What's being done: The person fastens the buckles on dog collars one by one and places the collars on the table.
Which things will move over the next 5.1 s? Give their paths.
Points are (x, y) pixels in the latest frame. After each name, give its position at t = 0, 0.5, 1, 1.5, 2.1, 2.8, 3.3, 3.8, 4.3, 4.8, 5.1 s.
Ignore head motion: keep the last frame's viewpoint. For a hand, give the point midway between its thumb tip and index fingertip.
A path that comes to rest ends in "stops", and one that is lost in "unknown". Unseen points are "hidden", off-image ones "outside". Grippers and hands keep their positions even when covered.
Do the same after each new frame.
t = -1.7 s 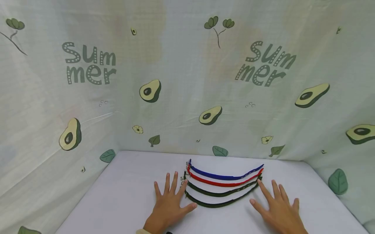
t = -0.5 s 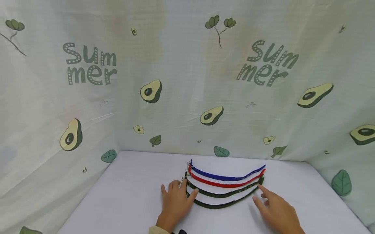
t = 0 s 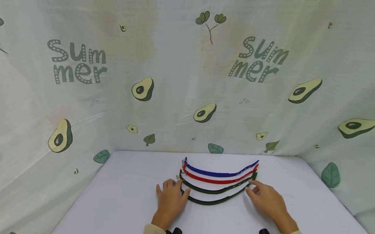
dark green dog collar: (213, 203) (213, 203) (213, 203) (213, 204) (211, 208) (214, 213) (217, 216) (218, 223) (221, 228) (218, 228) (218, 229)
left hand: (186, 189) (185, 189) (183, 189) (181, 191) (177, 192) (180, 187) (186, 180) (196, 181) (203, 177) stops
right hand: (250, 188) (250, 186) (250, 189) (250, 191) (248, 192) (248, 188) (247, 183) (241, 182) (234, 181) (225, 184) (222, 187)

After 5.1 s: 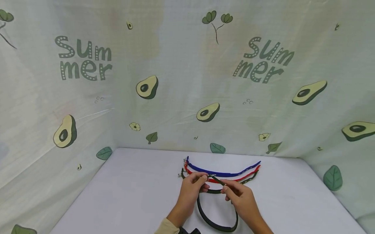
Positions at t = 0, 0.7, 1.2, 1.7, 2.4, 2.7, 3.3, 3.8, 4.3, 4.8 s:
dark green dog collar: (220, 228) (218, 229) (219, 230) (218, 229) (219, 229) (219, 224) (220, 223) (219, 219) stops
left hand: (208, 177) (209, 178) (213, 181) (214, 182) (213, 179) (215, 180) (217, 181) (213, 177) (213, 176) (222, 186)

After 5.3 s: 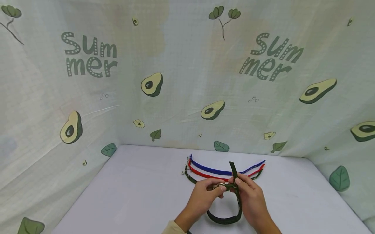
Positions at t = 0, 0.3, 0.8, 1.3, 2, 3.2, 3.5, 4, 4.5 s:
left hand: (228, 187) (229, 189) (227, 186) (225, 186) (224, 186) (223, 184) (221, 183) (224, 183) (220, 179)
right hand: (236, 179) (236, 178) (233, 180) (233, 181) (233, 186) (228, 187) (228, 186) (224, 185) (227, 186)

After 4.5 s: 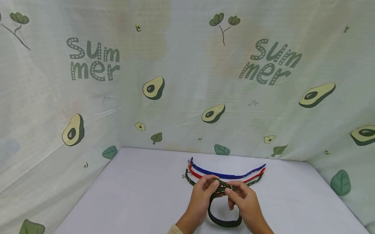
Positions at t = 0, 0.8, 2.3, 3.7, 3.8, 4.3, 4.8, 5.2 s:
left hand: (220, 181) (216, 179) (230, 192) (220, 179) (221, 179) (218, 181) (219, 185) (226, 187)

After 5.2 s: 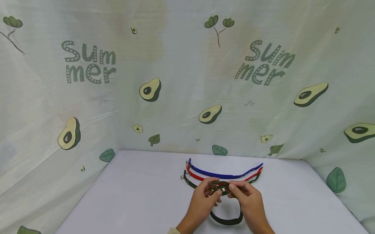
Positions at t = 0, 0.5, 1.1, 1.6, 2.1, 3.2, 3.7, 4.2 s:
dark green dog collar: (225, 222) (220, 225) (220, 230) (219, 229) stops

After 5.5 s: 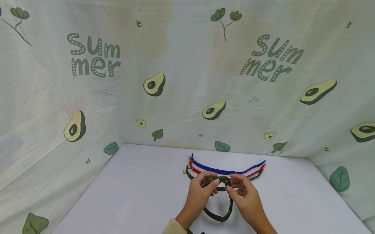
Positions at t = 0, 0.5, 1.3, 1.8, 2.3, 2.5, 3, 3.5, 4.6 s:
dark green dog collar: (217, 218) (217, 218) (219, 218) (221, 227) (214, 228) (209, 225) (202, 219) (200, 217) (185, 214)
left hand: (220, 180) (220, 180) (221, 182) (218, 189) (209, 190) (203, 189) (194, 187) (188, 191) (173, 194)
right hand: (230, 184) (227, 185) (227, 186) (226, 189) (222, 191) (220, 192) (214, 203) (211, 197) (198, 199)

